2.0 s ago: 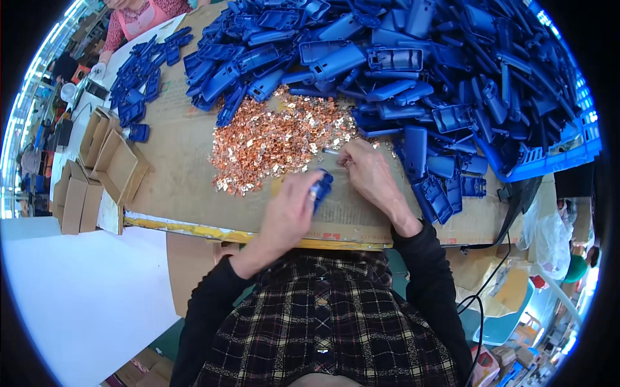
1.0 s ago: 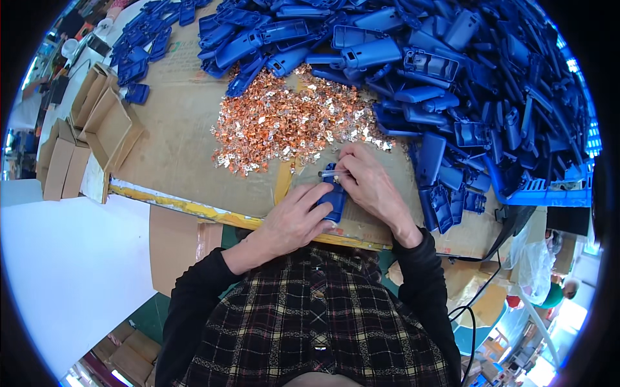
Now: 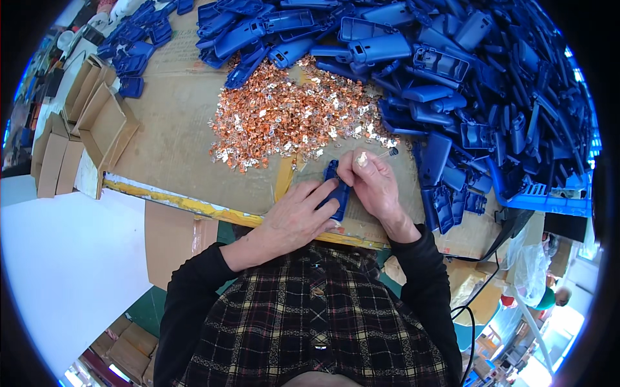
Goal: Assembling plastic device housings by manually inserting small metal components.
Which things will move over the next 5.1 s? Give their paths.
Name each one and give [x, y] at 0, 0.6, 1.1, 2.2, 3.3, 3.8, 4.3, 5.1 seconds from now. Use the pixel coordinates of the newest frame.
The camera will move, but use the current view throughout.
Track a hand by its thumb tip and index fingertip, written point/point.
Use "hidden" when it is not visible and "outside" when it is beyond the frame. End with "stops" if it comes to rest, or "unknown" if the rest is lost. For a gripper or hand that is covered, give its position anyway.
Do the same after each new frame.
blue plastic housing: [336, 191] [336, 189] [334, 192] [247, 132] hidden hidden hidden hidden
blue plastic housing: [380, 48] [380, 48] [380, 48] [380, 48] [344, 53] [334, 190] stops
thin metal tool with dark cap: [373, 160] [378, 161] [372, 163] [330, 143] [352, 151] [375, 143] [331, 171] [368, 161]
left hand: [333, 225]/[333, 204] [330, 224]/[334, 202] [328, 226]/[334, 203] [247, 169]/[239, 149] [343, 87]/[344, 71] [316, 200]/[328, 190] [330, 221]/[332, 198] [331, 222]/[334, 199]
right hand: [359, 156]/[348, 176] [361, 153]/[350, 176] [351, 159]/[342, 180] [338, 142]/[342, 137] [362, 151]/[364, 151] [371, 148]/[376, 150] [341, 171]/[343, 166] [361, 153]/[353, 169]

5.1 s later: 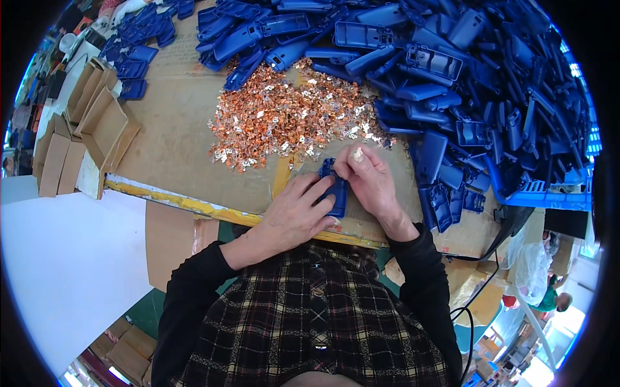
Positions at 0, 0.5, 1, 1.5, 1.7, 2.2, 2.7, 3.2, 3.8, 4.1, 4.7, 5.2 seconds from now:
blue plastic housing: [333, 189] [335, 190] [333, 190] [336, 191] [335, 193] [332, 184] [205, 107] hidden hidden hidden hidden hidden
blue plastic housing: [288, 54] [288, 54] [288, 54] [288, 54] [288, 54] [288, 54] [288, 54] [288, 54] [290, 46] [339, 173] [331, 189] [330, 190]
thin metal tool with dark cap: [363, 160] [351, 177] [369, 158] [346, 166] [342, 166] [382, 143] [310, 152] [335, 153] [339, 157] [362, 133] [325, 173] [344, 160]
left hand: [328, 222]/[331, 199] [329, 224]/[332, 199] [330, 223]/[329, 201] [331, 219]/[330, 198] [331, 218]/[329, 199] [328, 216]/[332, 194] [219, 138]/[212, 120] [287, 66]/[282, 58] [289, 53]/[276, 53] [307, 178]/[317, 168] [326, 222]/[326, 200] [328, 223]/[324, 200]
right hand: [356, 152]/[348, 168] [335, 170]/[335, 189] [352, 152]/[346, 175] [325, 165]/[327, 178] [322, 161]/[324, 175] [357, 132]/[354, 153] [317, 149]/[319, 145] [343, 153]/[345, 149] [354, 160]/[357, 159] [366, 142]/[368, 141] [336, 170]/[338, 164] [338, 163]/[340, 159]

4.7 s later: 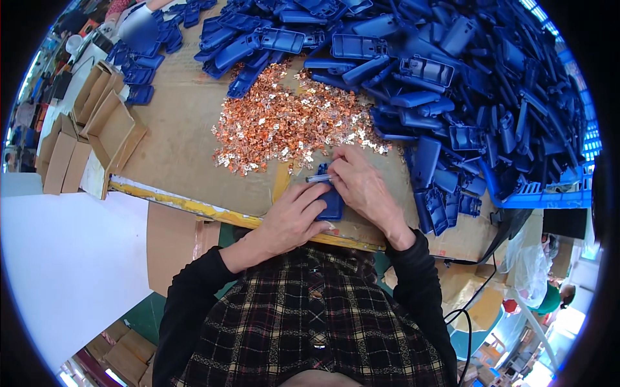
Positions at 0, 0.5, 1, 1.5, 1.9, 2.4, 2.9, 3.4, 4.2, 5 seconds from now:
blue plastic housing: [329, 193] [329, 194] [330, 195] [331, 195] [331, 200] [282, 166] [163, 57] stops
blue plastic housing: [248, 76] [248, 76] [248, 76] [248, 76] [248, 76] [248, 76] [251, 66] [328, 173] [334, 195] [334, 193]
thin metal tool with dark cap: [324, 178] [342, 165] [362, 162] [363, 161] [343, 180] [325, 146] [332, 151] [361, 139] [330, 172] [349, 158]
left hand: [324, 226]/[324, 204] [326, 226]/[322, 204] [327, 228]/[324, 206] [327, 227]/[324, 206] [327, 227]/[326, 201] [277, 195]/[268, 176] [248, 84]/[242, 78] [295, 170]/[304, 162] [333, 225]/[331, 202] [330, 224]/[331, 203]
right hand: [334, 175]/[336, 170] [336, 168]/[338, 165] [345, 158]/[337, 177] [351, 155]/[344, 175] [325, 175]/[324, 189] [331, 148]/[335, 148] [337, 155]/[339, 152] [358, 147]/[362, 146] [341, 175]/[345, 171] [342, 163]/[342, 160]

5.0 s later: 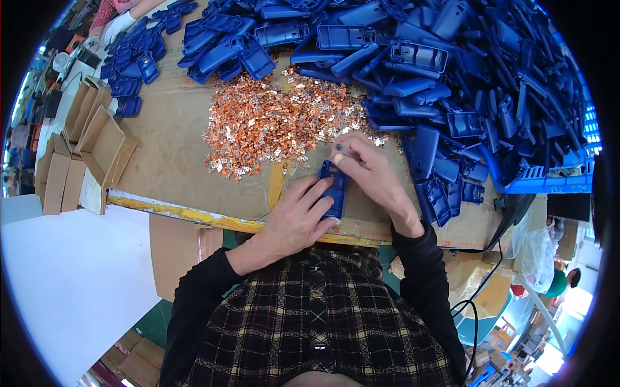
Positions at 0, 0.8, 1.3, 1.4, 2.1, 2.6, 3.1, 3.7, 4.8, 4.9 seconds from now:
blue plastic housing: [332, 192] [333, 192] [332, 190] [331, 191] [332, 198] [311, 215] [135, 87] stops
blue plastic housing: [221, 54] [221, 54] [221, 54] [221, 54] [221, 54] [221, 54] [221, 54] [258, 84] [326, 187] [325, 188]
blue plastic housing: [256, 59] [256, 59] [256, 59] [256, 59] [256, 59] [256, 59] [256, 59] [271, 87] [322, 125] [322, 125]
thin metal tool with dark cap: [345, 154] [359, 164] [367, 154] [367, 153] [350, 181] [313, 160] [322, 158] [335, 154] [352, 145] [353, 145]
left hand: [331, 222]/[330, 201] [332, 224]/[335, 200] [332, 223]/[334, 198] [332, 223]/[334, 198] [332, 227]/[334, 197] [301, 242]/[300, 216] [249, 83]/[243, 73] [278, 125]/[270, 108] [324, 220]/[325, 202] [324, 220]/[325, 201]
right hand: [338, 160]/[338, 156] [339, 162]/[338, 182] [358, 142]/[351, 165] [357, 142]/[349, 165] [329, 178]/[333, 192] [309, 160]/[316, 157] [328, 160]/[330, 154] [350, 158]/[344, 154] [356, 149]/[361, 147] [355, 149]/[359, 146]

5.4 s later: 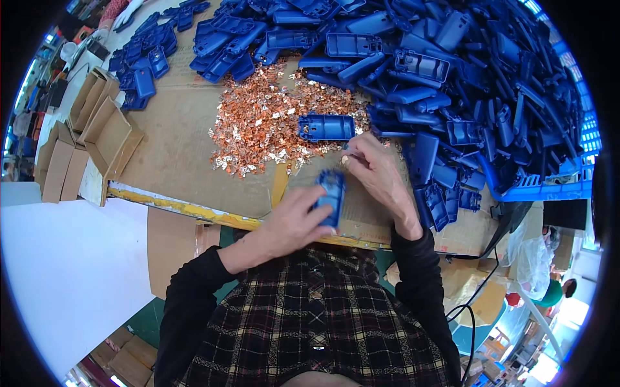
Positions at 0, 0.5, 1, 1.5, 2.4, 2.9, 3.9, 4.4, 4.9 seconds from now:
blue plastic housing: [326, 128] [326, 128] [326, 128] [326, 128] [326, 128] [326, 128] [309, 115] [329, 204] [328, 196]
thin metal tool with dark cap: [356, 156] [323, 179] [340, 162] [362, 160] [363, 164] [371, 158] [339, 150] [342, 146] [348, 149]
right hand: [347, 159]/[348, 153] [332, 174]/[334, 170] [333, 174]/[339, 162] [346, 159]/[335, 178] [345, 160]/[337, 181] [358, 148]/[350, 170] [343, 152]/[341, 148] [349, 150]/[348, 145] [355, 156]/[354, 151]

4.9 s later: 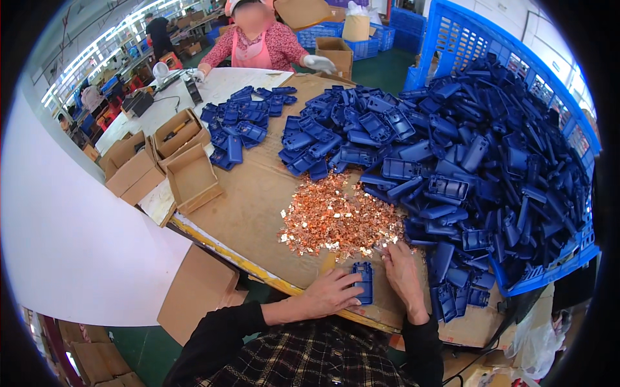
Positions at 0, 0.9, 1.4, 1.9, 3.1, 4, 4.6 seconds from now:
blue plastic housing: [361, 283] [366, 280] [364, 279] [364, 278] [365, 280] [364, 279] [273, 148]
thin metal tool with dark cap: [384, 251] [394, 250] [363, 266] [376, 257] [396, 258] [391, 256] [374, 247]
left hand: [353, 301]/[361, 288] [353, 305]/[359, 290] [351, 304]/[357, 290] [353, 306]/[359, 289] [354, 308]/[360, 289] [354, 303]/[361, 287] [284, 185]/[283, 165]
right hand: [388, 256]/[388, 252] [393, 255]/[397, 254] [370, 267]/[372, 263] [371, 262]/[376, 258] [386, 250]/[376, 268] [375, 252]/[374, 263] [377, 249]/[377, 245]

